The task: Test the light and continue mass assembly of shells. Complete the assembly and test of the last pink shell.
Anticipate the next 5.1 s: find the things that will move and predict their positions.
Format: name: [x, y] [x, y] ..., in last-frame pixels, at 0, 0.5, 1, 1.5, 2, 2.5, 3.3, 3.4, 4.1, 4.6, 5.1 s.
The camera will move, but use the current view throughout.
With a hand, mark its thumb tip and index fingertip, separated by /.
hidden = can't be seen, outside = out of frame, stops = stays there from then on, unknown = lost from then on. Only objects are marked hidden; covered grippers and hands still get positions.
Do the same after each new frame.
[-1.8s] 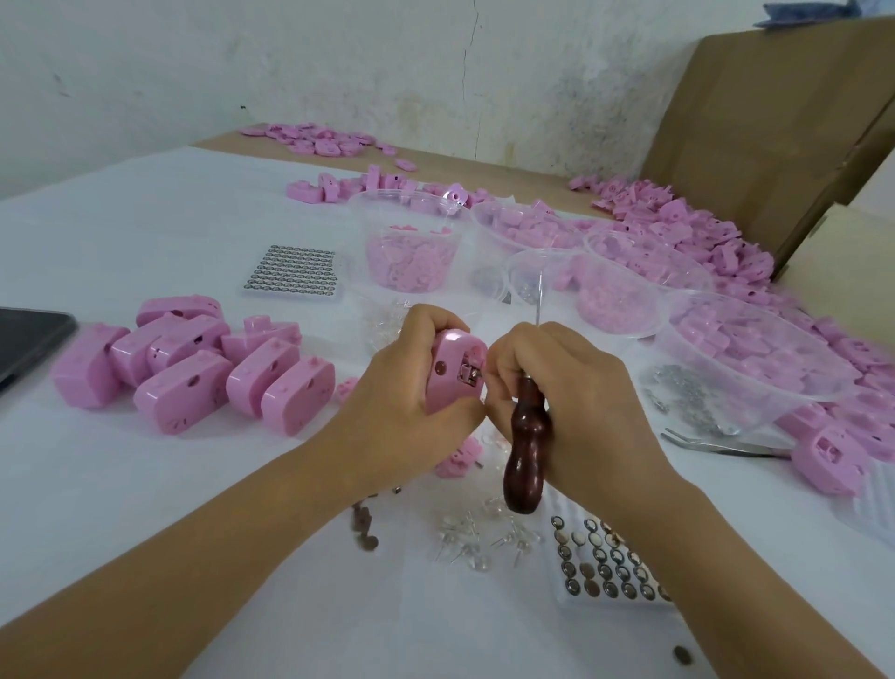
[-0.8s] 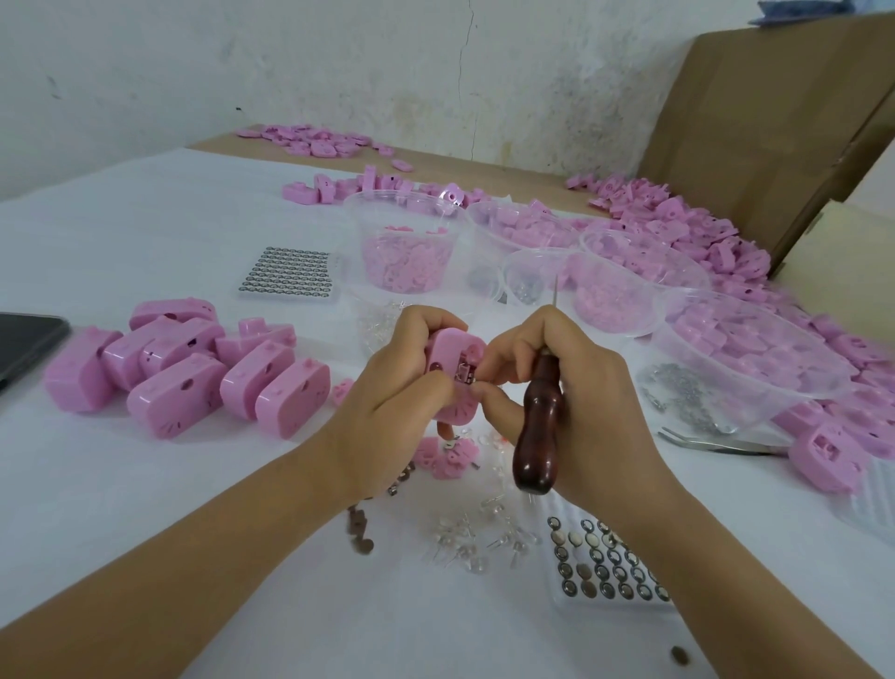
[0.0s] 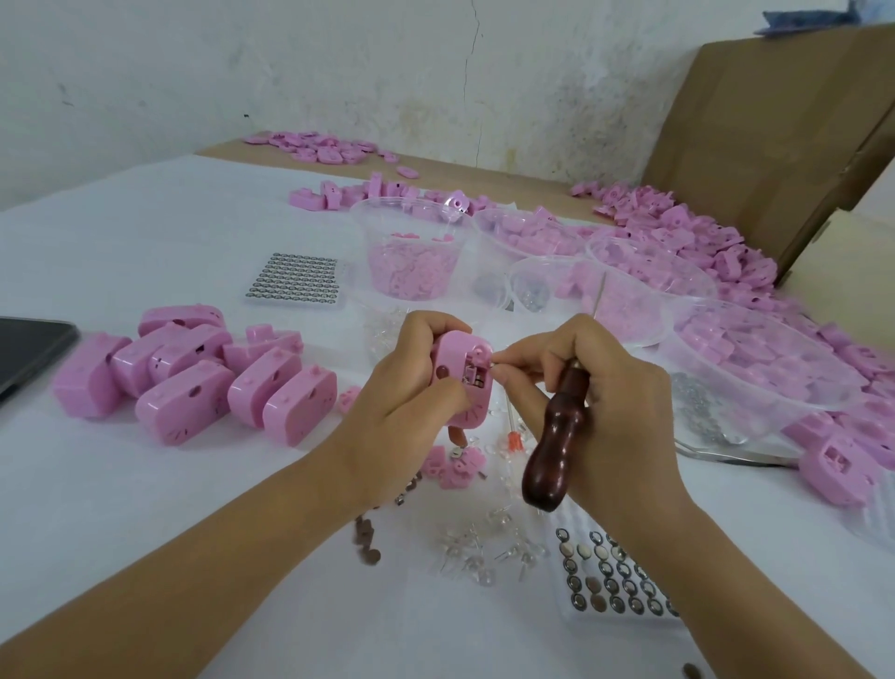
pink projector toy shell: [463, 377] [464, 376] [449, 368] [457, 369] [478, 395] [483, 356] [460, 246] [459, 244] [478, 301] [446, 333] [457, 359]
awl with dark wooden handle: [558, 431] [538, 443] [492, 483] [580, 450] [580, 450] [608, 371] [788, 130] [699, 165] [563, 284] [581, 355] [552, 413]
left hand: [455, 389]/[470, 346] [475, 399]/[482, 346] [473, 387]/[470, 346] [482, 403]/[456, 329] [493, 375]/[524, 367] [524, 353]/[528, 351] [470, 232]/[493, 235] [470, 228]/[495, 232] [494, 271]/[500, 288] [456, 309]/[457, 308] [454, 336]/[477, 328]
right hand: [504, 385]/[553, 391] [509, 401]/[527, 392] [508, 404]/[486, 415] [517, 388]/[526, 401] [509, 398]/[557, 393] [516, 361]/[581, 342] [487, 301]/[615, 251] [487, 293]/[593, 222] [510, 301]/[510, 280] [526, 330]/[534, 344] [499, 367]/[542, 372]

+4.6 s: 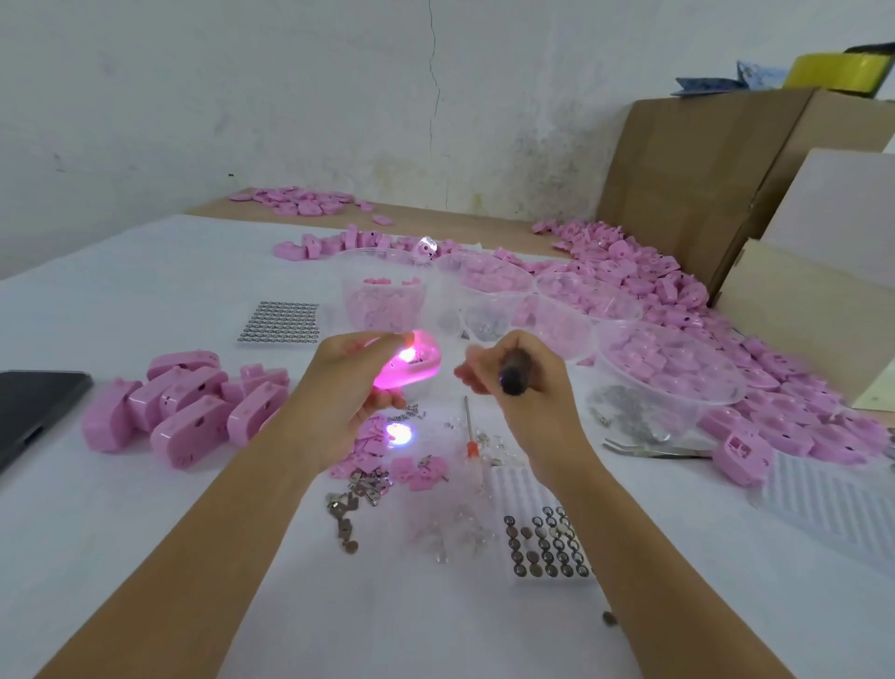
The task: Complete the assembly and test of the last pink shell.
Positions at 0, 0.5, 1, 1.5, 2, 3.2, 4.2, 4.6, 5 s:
pink projector toy shell: [407, 361] [416, 382] [425, 370] [426, 374] [428, 375] [432, 405] [425, 407] [426, 411] [395, 371]
awl with dark wooden handle: [515, 372] [488, 418] [607, 388] [543, 422] [539, 429] [507, 435] [498, 430] [497, 434] [520, 414]
left hand: [414, 341]/[415, 341] [413, 363]/[431, 356] [436, 376]/[441, 333] [442, 378]/[442, 340] [441, 378]/[441, 338] [411, 364]/[437, 388] [407, 369]/[444, 382] [410, 375]/[443, 391] [366, 337]/[392, 348]
right hand: [471, 355]/[477, 366] [449, 386]/[476, 386] [547, 340]/[494, 340] [488, 383]/[492, 397] [484, 392]/[485, 403] [452, 406]/[458, 413] [451, 399]/[447, 403] [452, 408]/[444, 412] [456, 383]/[473, 404]

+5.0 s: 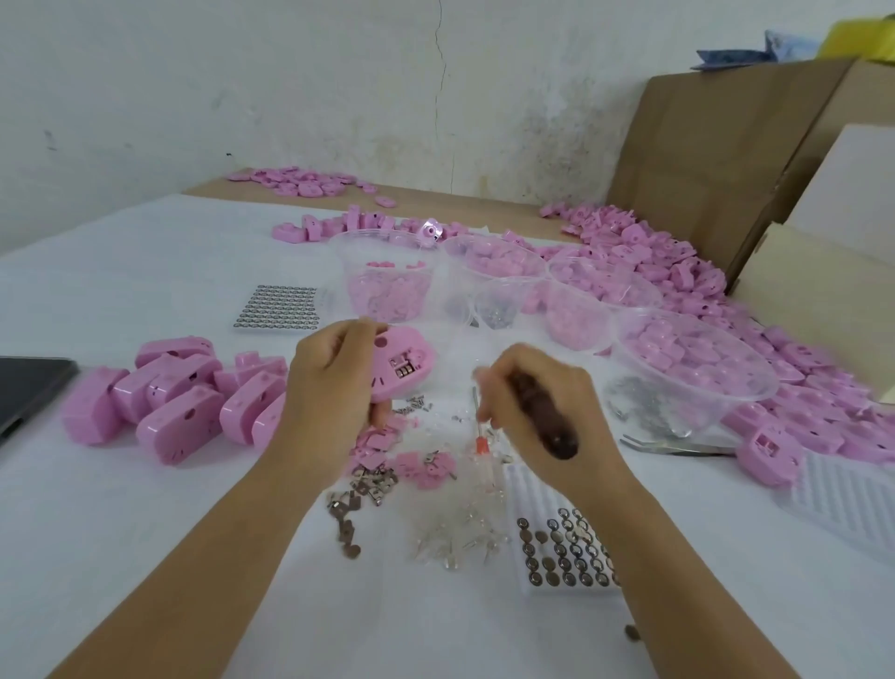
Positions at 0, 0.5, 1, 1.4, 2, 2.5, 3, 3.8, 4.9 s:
pink projector toy shell: [400, 361] [407, 362] [438, 372] [451, 373] [436, 374] [404, 346] [404, 349] [432, 371] [429, 372]
awl with dark wooden handle: [540, 412] [480, 457] [580, 384] [557, 398] [561, 390] [435, 429] [422, 457] stops
small pink battery cover: hidden [447, 443] [493, 366] [470, 380] [459, 380] [423, 350] [424, 347] [446, 373] hidden
left hand: [368, 324]/[397, 336] [370, 316]/[406, 338] [418, 340]/[447, 346] [475, 389]/[468, 345] [477, 377]/[460, 338] [430, 344]/[416, 315] [428, 339]/[411, 312] [457, 365]/[454, 352] [457, 368]/[453, 362]
right hand: [467, 376]/[485, 398] [463, 431]/[464, 441] [497, 360]/[544, 358] [482, 371]/[530, 370] [471, 371]/[520, 375] [461, 419]/[446, 392] [454, 442]/[433, 424] [474, 377]/[475, 386] [463, 391]/[483, 407]

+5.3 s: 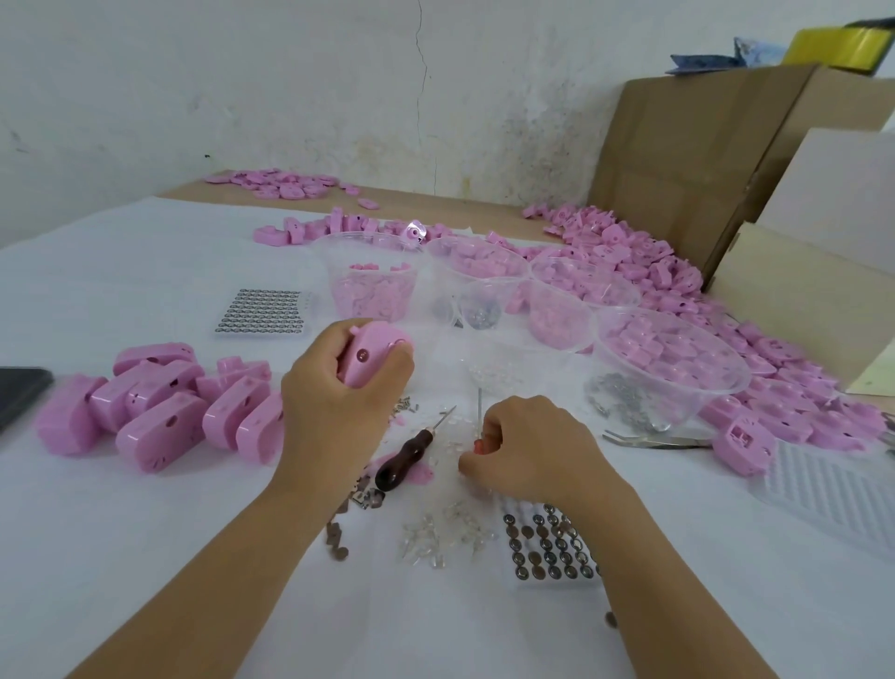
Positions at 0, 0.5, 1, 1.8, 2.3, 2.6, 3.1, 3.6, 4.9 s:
screwdriver with clear and orange handle: [478, 442] [481, 411] [531, 326] [508, 378] [517, 380] [544, 332] [514, 341] [515, 341] [485, 361]
left hand: [407, 340]/[396, 333] [407, 343]/[389, 328] [404, 346]/[389, 333] [398, 345]/[379, 329] [404, 350]/[388, 338] [410, 352]/[394, 338] [411, 357]/[391, 336] [412, 356]/[394, 336] [371, 359]/[357, 332]
right hand: [465, 454]/[493, 455] [483, 410]/[497, 415] [537, 324]/[542, 314] [502, 363]/[503, 365] [513, 359]/[516, 359] [559, 328]/[557, 320] [524, 333]/[524, 329] [529, 336]/[524, 330] [487, 359]/[489, 365]

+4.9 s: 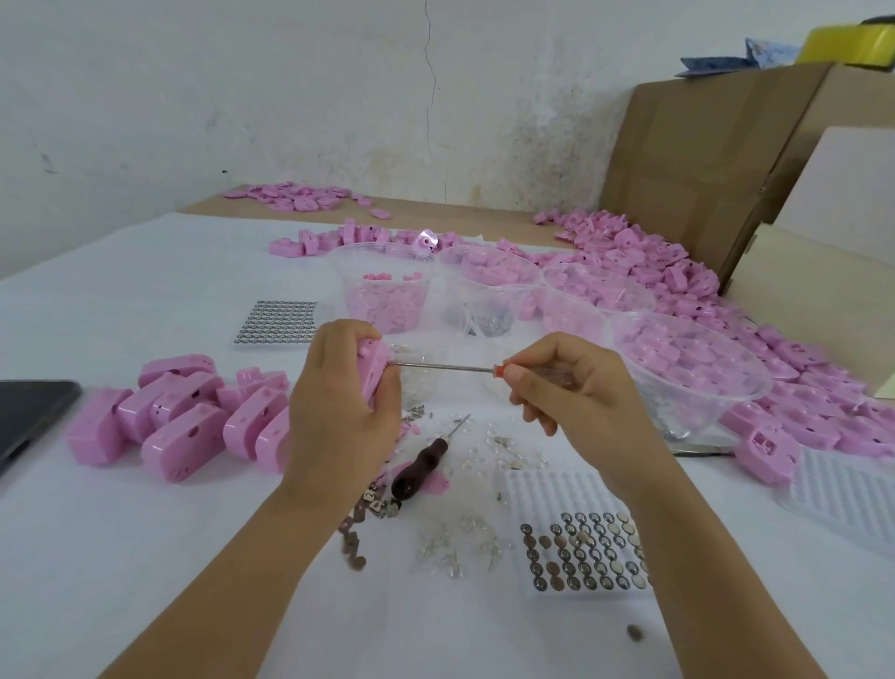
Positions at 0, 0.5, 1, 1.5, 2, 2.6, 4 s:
pink projector toy shell: [372, 368] [368, 366] [370, 367] [361, 366] [362, 360] [359, 356] [427, 312]
screwdriver with clear and orange handle: [499, 370] [495, 374] [496, 372] [487, 378] [464, 389] [463, 403] [493, 348]
left hand: [386, 369]/[371, 342] [390, 364]/[376, 338] [387, 368]/[376, 341] [385, 366]/[374, 339] [382, 362]/[376, 332] [396, 339]/[378, 319] [432, 312]/[425, 294]
right hand: [501, 367]/[502, 374] [501, 371]/[494, 377] [497, 372]/[492, 371] [486, 374]/[484, 383] [467, 382]/[455, 412] [454, 390]/[485, 429] [487, 345]/[519, 384]

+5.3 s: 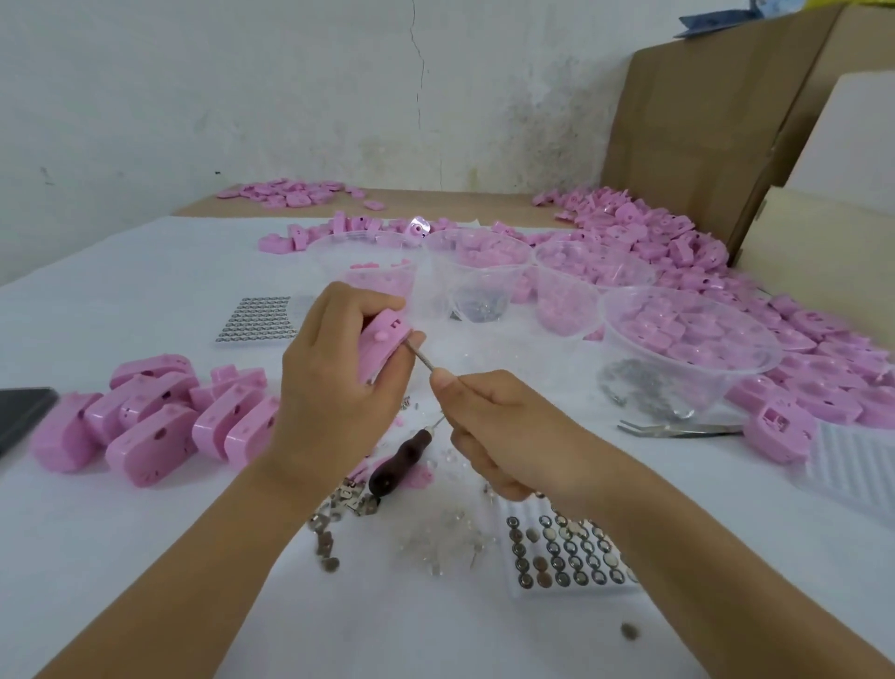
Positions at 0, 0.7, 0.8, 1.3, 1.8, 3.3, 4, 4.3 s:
pink projector toy shell: [382, 344] [419, 373] [421, 365] [425, 372] [409, 390] [411, 395] [450, 365] [463, 352]
screwdriver with clear and orange handle: [435, 371] [510, 381] [523, 379] [471, 408] [423, 436] [428, 425] [529, 374] [521, 336]
left hand: [406, 329]/[386, 307] [454, 385]/[447, 348] [441, 390]/[448, 338] [399, 281]/[434, 354] [402, 285]/[412, 365] [400, 302]/[415, 369] [425, 315]/[456, 348] [437, 302]/[448, 347]
right hand: [428, 367]/[483, 422] [441, 385]/[431, 338] [445, 380]/[443, 354] [414, 395]/[461, 412] [393, 393]/[445, 424] [393, 423]/[449, 432] [445, 377]/[443, 311] [477, 331]/[452, 320]

